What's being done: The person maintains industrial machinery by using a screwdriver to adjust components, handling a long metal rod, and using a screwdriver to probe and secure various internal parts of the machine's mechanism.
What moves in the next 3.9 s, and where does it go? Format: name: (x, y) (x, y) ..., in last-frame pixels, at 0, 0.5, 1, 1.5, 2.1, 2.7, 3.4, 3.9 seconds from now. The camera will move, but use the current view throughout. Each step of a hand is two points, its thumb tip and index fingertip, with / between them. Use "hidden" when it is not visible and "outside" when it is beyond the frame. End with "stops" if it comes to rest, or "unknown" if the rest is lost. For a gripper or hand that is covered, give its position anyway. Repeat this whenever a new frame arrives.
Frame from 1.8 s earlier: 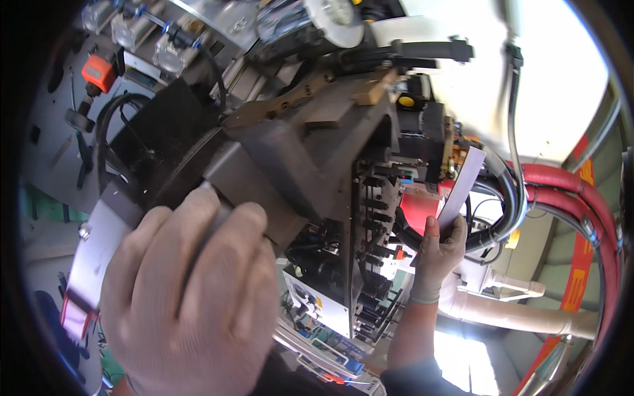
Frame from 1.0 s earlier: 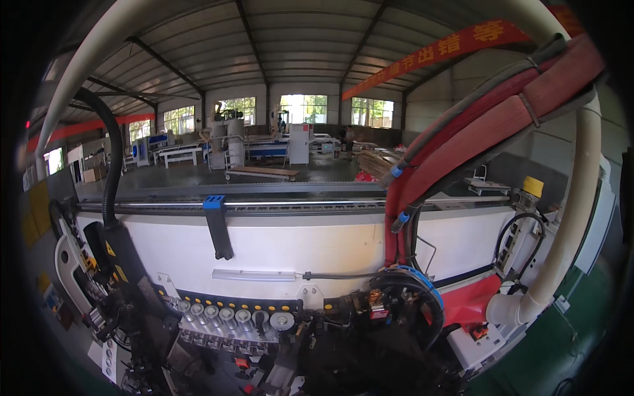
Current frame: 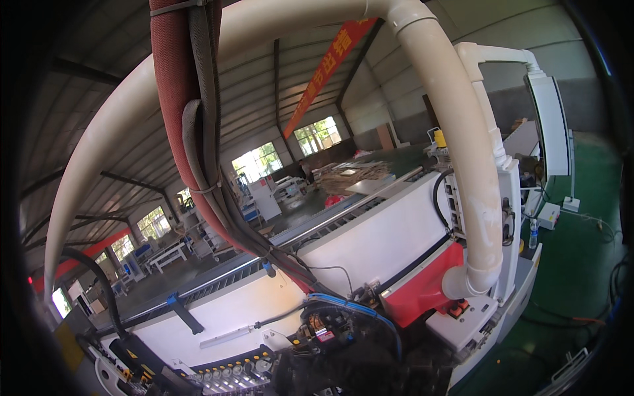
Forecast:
flat brown strip: hidden hidden hidden hidden outside (391, 389) outside outside
right hand: outside outside outside outside outside (388, 395)/outside outside outside

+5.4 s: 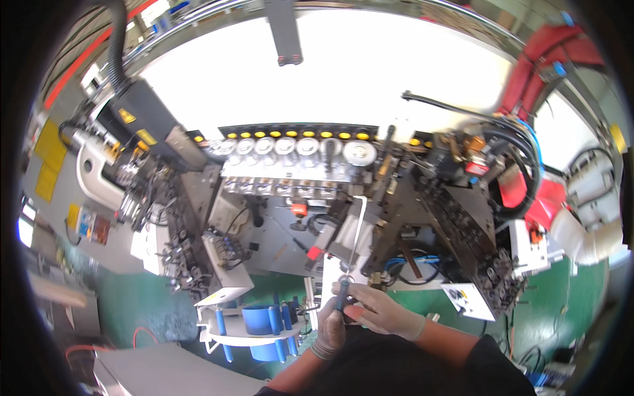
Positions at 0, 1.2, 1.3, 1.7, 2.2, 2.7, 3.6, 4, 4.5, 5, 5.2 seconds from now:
bent-tip screwdriver with green and black handle: (352, 257) (456, 178) (456, 177) (449, 186) (445, 194) (441, 199) (440, 201) (439, 198) (438, 201) (435, 203) (432, 204)
left hand: (334, 311)/(347, 306) (360, 236)/(357, 211) (360, 236)/(357, 211) (360, 236)/(359, 212) (359, 238)/(358, 214) (353, 238)/(353, 216) (348, 246)/(348, 219) (346, 249)/(347, 220) (346, 248)/(347, 219) (344, 248)/(345, 220) (340, 250)/(340, 221)
right hand: (347, 311)/(338, 290) (463, 191)/(465, 194) (463, 192)/(464, 197) (458, 194)/(456, 200) (457, 199)/(454, 195) (452, 199)/(451, 194) (454, 200)/(454, 198) (457, 201)/(452, 190) (453, 199)/(450, 194) (451, 197)/(448, 196) (449, 197)/(446, 197)

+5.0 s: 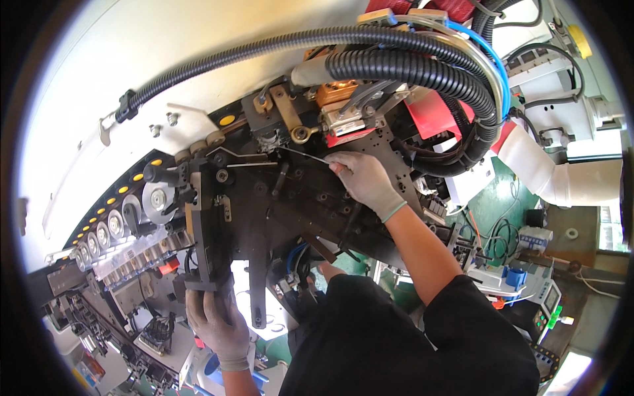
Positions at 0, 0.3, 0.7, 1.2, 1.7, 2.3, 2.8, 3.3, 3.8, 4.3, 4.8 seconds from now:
bent-tip screwdriver with green and black handle: (318, 159) (317, 162) (314, 163) (317, 168) (321, 168) (321, 162) (310, 163) (320, 170) (311, 166) (320, 163) (353, 217)
right hand: (332, 164)/(329, 160) (328, 166)/(326, 164) (326, 169)/(321, 164) (338, 181)/(336, 182) (342, 181)/(341, 180) (335, 169)/(329, 167) (324, 173)/(319, 169) (339, 181)/(339, 179) (327, 178)/(331, 177) (335, 173)/(336, 173) (381, 236)/(370, 243)

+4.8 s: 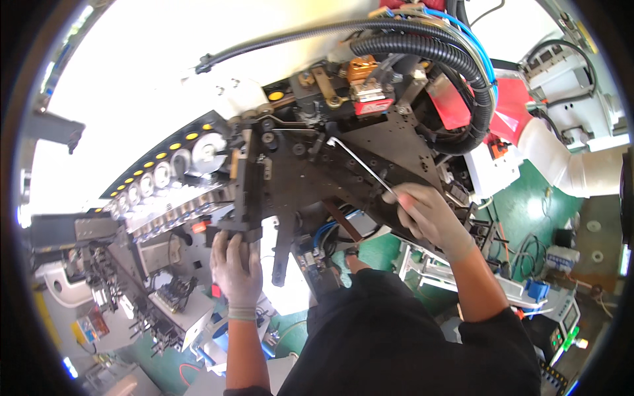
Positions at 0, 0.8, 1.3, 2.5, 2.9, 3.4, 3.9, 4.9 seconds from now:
bent-tip screwdriver with green and black handle: (376, 177) (376, 259) (363, 166) (339, 140) (339, 140) (348, 146) (342, 142) (377, 167)
left hand: (248, 253)/(237, 238) (319, 225)/(327, 219) (252, 226)/(253, 228) (250, 227)/(250, 223) (251, 225)/(251, 218) (256, 223)/(253, 218) (255, 222)/(252, 218) (253, 217)/(254, 217)
right hand: (400, 194)/(391, 205) (406, 280)/(388, 271) (384, 192)/(376, 167) (360, 161)/(348, 148) (362, 159)/(349, 147) (372, 165)/(358, 150) (370, 162)/(356, 150) (403, 197)/(389, 181)

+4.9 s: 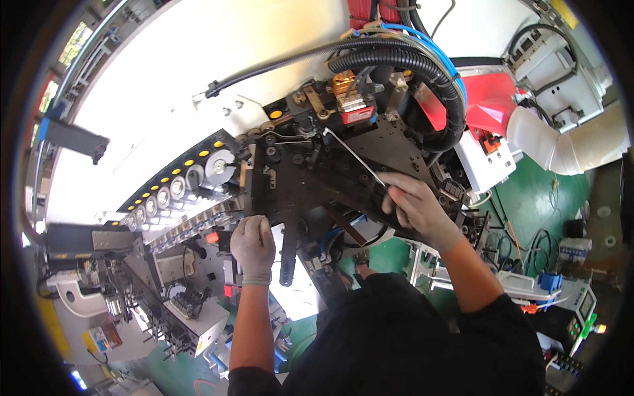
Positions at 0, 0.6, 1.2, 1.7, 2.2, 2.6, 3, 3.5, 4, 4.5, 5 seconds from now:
bent-tip screwdriver with green and black handle: (367, 167) (388, 250) (371, 238) (367, 222) (321, 188) (261, 138) (256, 113) (274, 152) (288, 166) (294, 179) (290, 151)
left hand: (262, 220)/(262, 221) (322, 218)/(334, 204) (326, 202)/(332, 192) (292, 216)/(309, 206) (249, 257)/(253, 262) (251, 279)/(249, 268) (257, 278)/(261, 263) (258, 277)/(263, 260) (256, 259)/(262, 244) (248, 272)/(251, 265) (249, 275)/(252, 265)
right hand: (392, 192)/(379, 179) (423, 264)/(401, 255) (396, 269)/(383, 253) (397, 256)/(377, 239) (349, 290)/(350, 207) (235, 157)/(274, 117) (247, 116)/(254, 102) (279, 152)/(269, 146) (293, 169)/(283, 158) (296, 182)/(292, 171) (293, 173)/(290, 164)

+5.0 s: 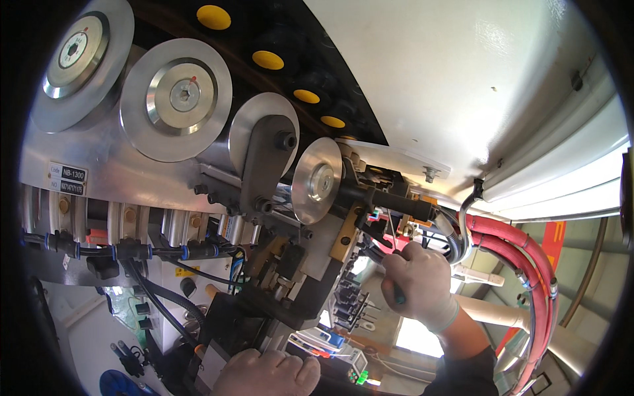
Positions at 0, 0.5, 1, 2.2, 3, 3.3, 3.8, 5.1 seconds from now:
bent-tip screwdriver with green and black handle: (395, 255) (406, 259) (399, 261) (412, 259) (382, 275) (362, 273) (369, 257) (368, 239)
left hand: (295, 381)/(302, 368) (295, 382)/(303, 371) (296, 379)/(309, 360) (301, 381)/(303, 375) (278, 356)/(295, 346) (262, 345)/(275, 339) (263, 352)/(276, 341) (285, 365)/(292, 361)
right hand: (389, 281)/(394, 273) (403, 280)/(404, 274) (392, 287)/(396, 276) (404, 258)/(403, 250) (404, 303)/(390, 283) (368, 292)/(352, 277) (371, 264)/(366, 256) (374, 256)/(356, 248)

